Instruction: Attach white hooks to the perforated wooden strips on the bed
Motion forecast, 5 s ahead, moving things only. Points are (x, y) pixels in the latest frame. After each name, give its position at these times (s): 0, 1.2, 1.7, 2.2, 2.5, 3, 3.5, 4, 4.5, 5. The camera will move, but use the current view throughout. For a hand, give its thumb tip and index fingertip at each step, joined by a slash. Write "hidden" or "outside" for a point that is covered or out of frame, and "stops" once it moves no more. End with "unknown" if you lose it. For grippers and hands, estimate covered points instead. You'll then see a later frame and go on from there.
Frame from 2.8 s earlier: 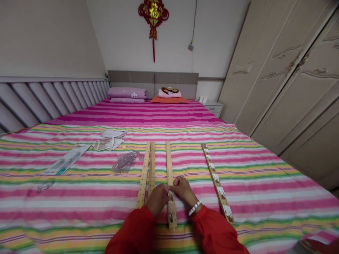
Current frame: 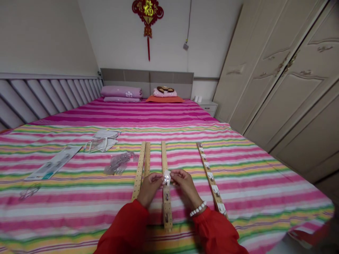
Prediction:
clear adhesive hook: hidden hidden hidden hidden hidden (128, 154) (128, 156) (151, 177) (160, 178) (165, 170)
left hand: (167, 178)/(164, 178) (161, 182)/(162, 179) (165, 184)/(160, 178) (166, 185)/(161, 179) (159, 181)/(157, 175) (129, 152)/(131, 150) (129, 156)/(126, 156) (151, 178)/(150, 176) (161, 175)/(159, 167) (166, 169)/(164, 168)
right hand: (170, 173)/(171, 172) (167, 176)/(168, 175) (165, 175)/(170, 173) (163, 175)/(170, 174) (167, 170)/(171, 176) (171, 166)/(173, 177) (171, 167)/(173, 177) (171, 170)/(171, 174) (163, 181)/(162, 179) (167, 170)/(168, 172)

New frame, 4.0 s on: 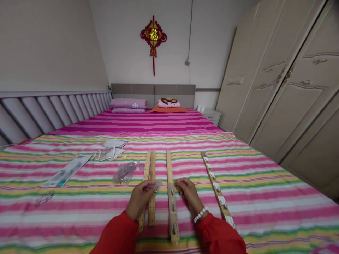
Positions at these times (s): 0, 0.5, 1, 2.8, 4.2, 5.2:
clear adhesive hook: (158, 186) (166, 186) (171, 179) stops
left hand: (157, 187)/(156, 184) (167, 184)/(165, 176) (172, 178)/(170, 177) unknown
right hand: (177, 179)/(177, 184) (169, 189)/(169, 188) (173, 179)/(174, 181) (170, 180)/(176, 177) (175, 169)/(174, 178) (177, 172)/(178, 178)

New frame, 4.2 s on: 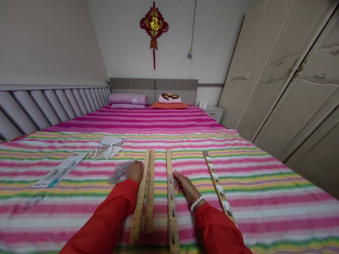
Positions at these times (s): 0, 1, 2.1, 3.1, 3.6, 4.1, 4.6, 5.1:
clear adhesive hook: hidden (147, 181) (163, 193) (171, 166) stops
left hand: (143, 166)/(143, 166) (152, 179)/(149, 172) (165, 188)/(164, 181) (170, 165)/(169, 165) (170, 167)/(168, 167) (169, 168)/(167, 169) (170, 169)/(166, 168) (170, 172)/(165, 168)
right hand: (175, 170)/(174, 179) (177, 174)/(178, 180) (167, 192)/(168, 183) (175, 167)/(174, 168) (172, 168)/(174, 171) (171, 168)/(174, 171) (171, 168)/(174, 172) (168, 166)/(172, 170)

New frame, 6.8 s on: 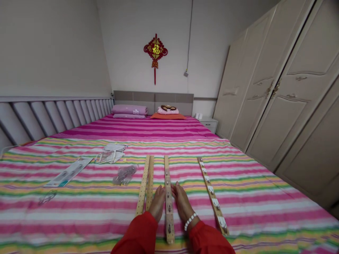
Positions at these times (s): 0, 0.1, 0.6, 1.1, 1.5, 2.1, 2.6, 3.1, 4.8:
clear adhesive hook: hidden hidden hidden hidden (129, 183) (151, 188) (165, 191) (166, 172) (166, 167)
perforated wooden strip with clear hooks: (168, 192) (169, 192) (168, 199) stops
left hand: (166, 187)/(161, 183) (166, 188)/(161, 184) (166, 195)/(163, 189) (130, 181)/(128, 177) (130, 184)/(128, 186) (143, 195)/(144, 192) (161, 193)/(160, 189) (167, 170)/(165, 170) unknown
right hand: (177, 180)/(172, 184) (177, 181)/(172, 185) (177, 188)/(172, 191) (178, 190)/(175, 190) (178, 190)/(175, 190) (180, 189)/(180, 187) (168, 190)/(169, 188) (167, 171)/(169, 173) (167, 167)/(169, 169)

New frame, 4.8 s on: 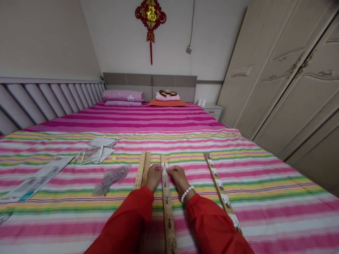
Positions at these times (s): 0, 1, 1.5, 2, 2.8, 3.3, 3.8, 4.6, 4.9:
clear adhesive hook: hidden hidden hidden hidden hidden hidden hidden (122, 172) (132, 171)
right hand: (166, 169)/(169, 171) (169, 161)/(170, 161) (167, 169)/(169, 168) (166, 171)/(168, 170) (166, 174)/(169, 168) (165, 174)/(163, 167) (167, 170)/(167, 163) (171, 170)/(171, 173) (152, 178)/(153, 173)

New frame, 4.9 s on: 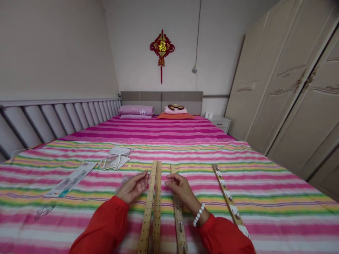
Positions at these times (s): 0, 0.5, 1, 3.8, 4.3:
clear adhesive hook: (148, 176) (166, 178) (171, 178) (174, 171) (174, 170)
left hand: (146, 174)/(146, 171) (169, 183)/(166, 181) (168, 177)/(166, 175) unknown
right hand: (165, 182)/(166, 178) (167, 180)/(169, 181) (173, 179)/(174, 180) (173, 172)/(171, 169) (177, 170)/(177, 166)

